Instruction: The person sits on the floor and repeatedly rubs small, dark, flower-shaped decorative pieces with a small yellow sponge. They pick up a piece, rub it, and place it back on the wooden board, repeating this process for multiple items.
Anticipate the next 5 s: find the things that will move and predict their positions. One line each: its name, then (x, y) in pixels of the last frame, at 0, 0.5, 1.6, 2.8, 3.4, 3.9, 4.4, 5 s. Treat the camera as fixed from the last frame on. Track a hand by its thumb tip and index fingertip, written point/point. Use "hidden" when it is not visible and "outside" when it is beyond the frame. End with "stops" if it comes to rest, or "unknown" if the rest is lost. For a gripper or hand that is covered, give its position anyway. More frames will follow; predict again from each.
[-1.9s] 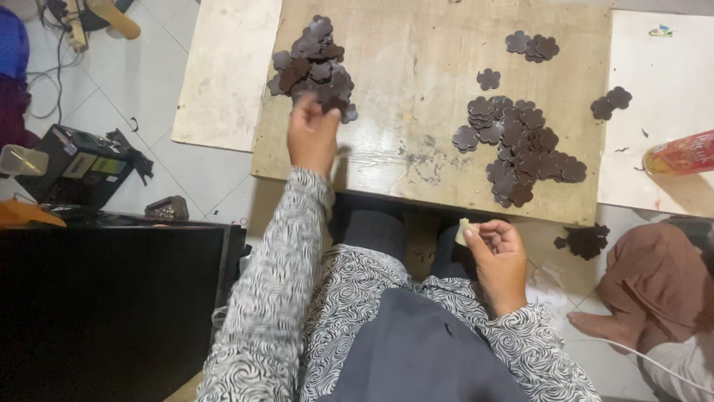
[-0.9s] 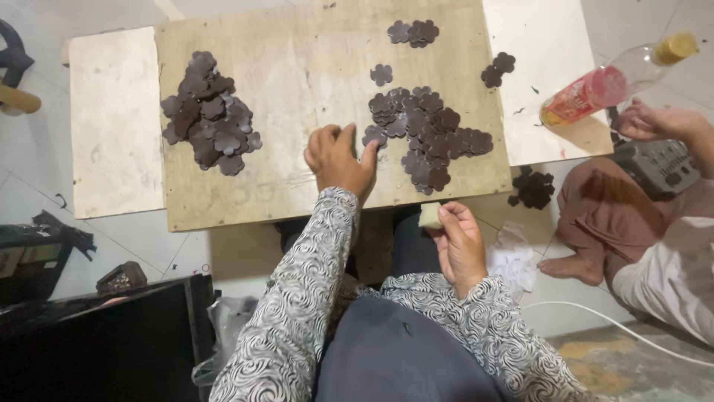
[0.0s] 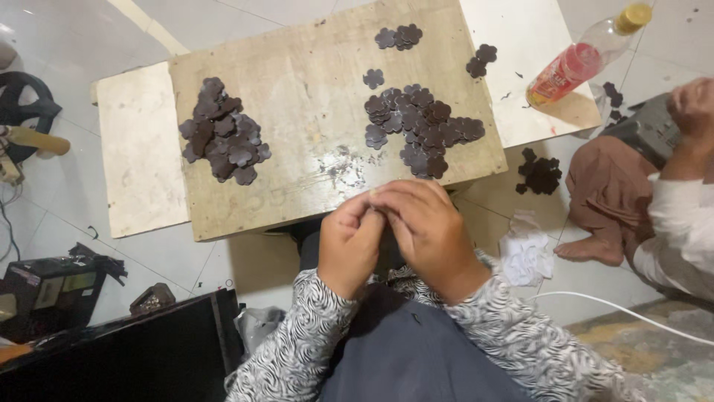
small yellow sponge: (404, 206) (375, 206) (402, 206) (393, 207) (398, 206) (389, 214) stops
dark brown flower-shaped piece: (374, 187) (374, 228) (379, 213) (383, 219) (381, 218) (377, 225) (381, 224) (376, 212)
left hand: (378, 209)/(390, 193) (381, 226)/(395, 210) (373, 219)/(382, 208) (387, 224)/(389, 218) (383, 227)/(390, 208) (385, 230)/(396, 209) (372, 220)/(394, 212) (369, 214)/(389, 204)
right hand: (394, 212)/(385, 199) (389, 225)/(386, 212) (410, 217)/(418, 200) (402, 215)/(404, 197) (404, 212)/(416, 190) (393, 223)/(403, 203) (396, 223)/(406, 206) (395, 229)/(405, 211)

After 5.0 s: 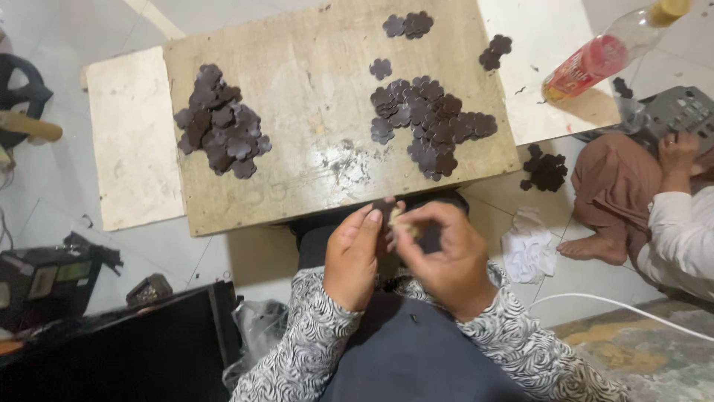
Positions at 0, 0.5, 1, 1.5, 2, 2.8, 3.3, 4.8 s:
small yellow sponge: (398, 220) (389, 223) (397, 204) (408, 205) (399, 204) (409, 200) (403, 210) (409, 205)
left hand: (374, 213)/(395, 202) (376, 213)/(397, 205) (381, 221)/(400, 209) (377, 219)/(397, 209) (389, 220)/(408, 210) (376, 218)/(401, 210) (372, 218)/(393, 207) (389, 223)/(401, 211)
right hand: (401, 230)/(412, 212) (395, 233)/(405, 220) (404, 214)/(414, 200) (416, 212)/(431, 199) (406, 219)/(416, 204) (423, 213)/(421, 201) (410, 220)/(417, 204) (420, 213)/(432, 197)

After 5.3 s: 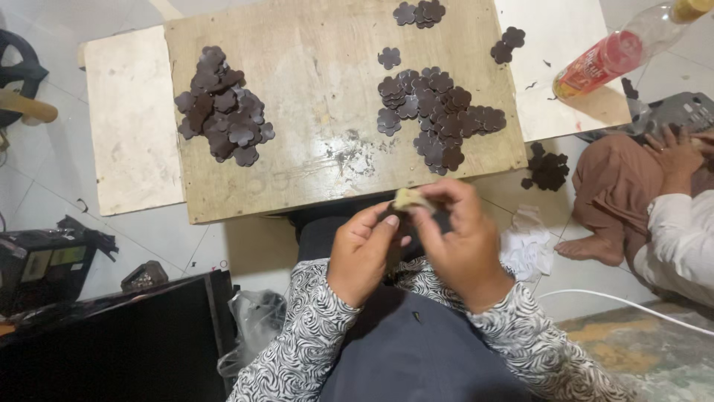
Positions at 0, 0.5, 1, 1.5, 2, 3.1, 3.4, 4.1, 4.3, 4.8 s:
small yellow sponge: (409, 200) (392, 208) (391, 208) (400, 206) (402, 206) (418, 204) (419, 212) (409, 202) (398, 208) (414, 208)
left hand: (392, 219)/(404, 205) (388, 217)/(403, 205) (378, 217)/(394, 205) (378, 217)/(391, 200) (382, 218)/(398, 208) (382, 212)/(400, 208) (399, 223)/(401, 214) (395, 215)/(405, 200) (393, 224)/(406, 211) (396, 224)/(406, 209)
right hand: (415, 209)/(429, 189) (397, 221)/(411, 197) (391, 218)/(405, 193) (396, 215)/(412, 189) (400, 214)/(412, 192) (412, 212)/(429, 189) (417, 222)/(426, 197) (409, 211)/(429, 188) (400, 215)/(410, 192) (412, 210)/(421, 189)

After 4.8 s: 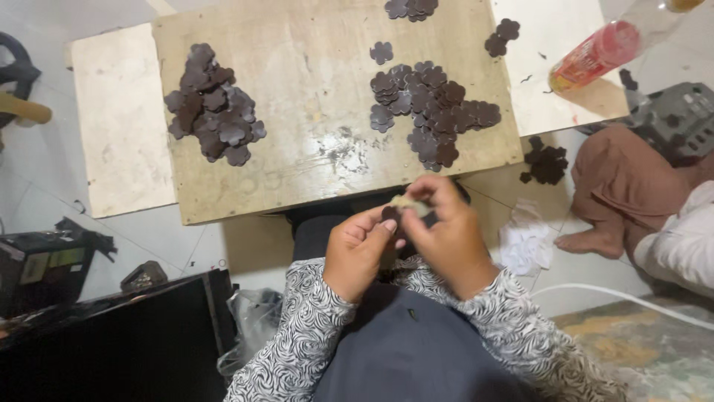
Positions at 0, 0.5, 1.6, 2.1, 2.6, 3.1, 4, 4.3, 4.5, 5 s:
small yellow sponge: (408, 205) (438, 191) outside (664, 5) outside (702, 9) (685, 7) (678, 6) (678, 2) (694, 0)
dark brown flower-shaped piece: (390, 217) (389, 208) (323, 139) (327, 141) stops
plastic bottle with red label and yellow cap: (620, 41) (620, 41) (620, 41) (620, 41) (602, 47) (619, 53) (560, 66) (587, 45) (617, 37) (630, 60)
left hand: (391, 221)/(401, 206) (376, 216)/(394, 200) (318, 138)/(318, 131) (320, 140)/(319, 133) (325, 139)/(324, 131) stops
right hand: (406, 208)/(415, 186) (433, 193)/(447, 166) (680, 8)/outside (639, 21)/outside (603, 25)/outside (687, 8)/outside (634, 67)/(614, 64) (661, 9)/outside (664, 5)/outside (631, 81)/(626, 67)

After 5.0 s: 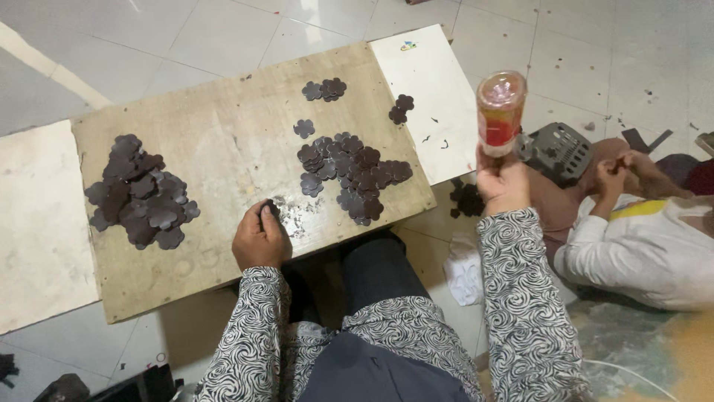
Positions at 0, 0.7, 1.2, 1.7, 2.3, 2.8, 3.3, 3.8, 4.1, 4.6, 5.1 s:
small yellow sponge: (523, 77) (537, 74) (515, 70) hidden hidden (509, 74) (510, 67) (556, 80) (481, 173) (419, 212) (329, 268)
dark brown flower-shaped piece: (271, 208) (271, 209) (271, 209) (271, 208) (270, 208) (272, 209) (274, 208) (275, 207) (291, 230) (309, 252) (335, 285)
plastic bottle with red label and yellow cap: (500, 117) (479, 109) (482, 105) (484, 116) (471, 111) (474, 106) (477, 105) stops
left hand: (265, 210)/(263, 202) (264, 208)/(262, 201) (266, 210)/(264, 203) (264, 208)/(262, 200) (265, 210)/(263, 202) (266, 210)/(263, 202) (268, 209)/(267, 202) (270, 206)/(269, 197) (284, 226)/(290, 222) (327, 272)/(341, 257) (333, 284)/(348, 264)
right hand: (506, 132)/(500, 121) (526, 74)/(540, 58) (502, 74)/(517, 55) (561, 94)/(545, 100) (538, 103)/(522, 109) (499, 75)/(513, 58) (504, 66)/(515, 46) (587, 57)/(570, 51) (502, 163)/(486, 151) (340, 280)/(324, 268) (344, 274)/(337, 258)

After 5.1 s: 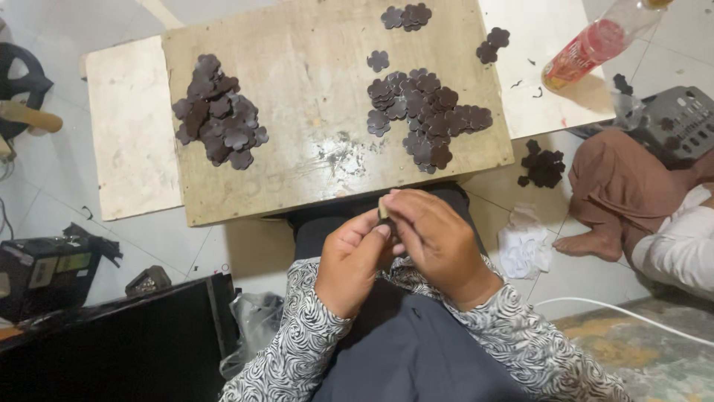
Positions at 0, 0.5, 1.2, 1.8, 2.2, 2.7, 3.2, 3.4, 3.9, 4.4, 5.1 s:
small yellow sponge: (384, 208) (397, 216) (386, 217) (402, 211) (399, 211) (401, 204) (376, 220) (387, 212) (412, 197) (383, 212) (380, 214)
dark brown flower-shaped piece: (386, 227) (383, 212) (386, 223) (384, 224) (372, 212) (379, 219) (378, 211) (376, 213) (395, 214) (379, 218) (378, 221)
left hand: (384, 226)/(402, 210) (376, 224)/(392, 210) (382, 230)/(399, 217) (375, 225)/(386, 217) (377, 220)/(387, 213) (380, 228)/(391, 217) (367, 217)/(387, 216) (360, 219)/(382, 216) (379, 221)/(398, 219) (375, 226)/(389, 204) (374, 229)/(391, 207)
right hand: (398, 217)/(394, 199) (408, 223)/(411, 206) (401, 223)/(398, 203) (408, 218)/(417, 195) (399, 219)/(406, 187) (403, 205)/(405, 179) (391, 228)/(393, 209) (395, 219)/(394, 198) (415, 203)/(423, 171) (396, 218)/(393, 193) (394, 221)/(394, 203)

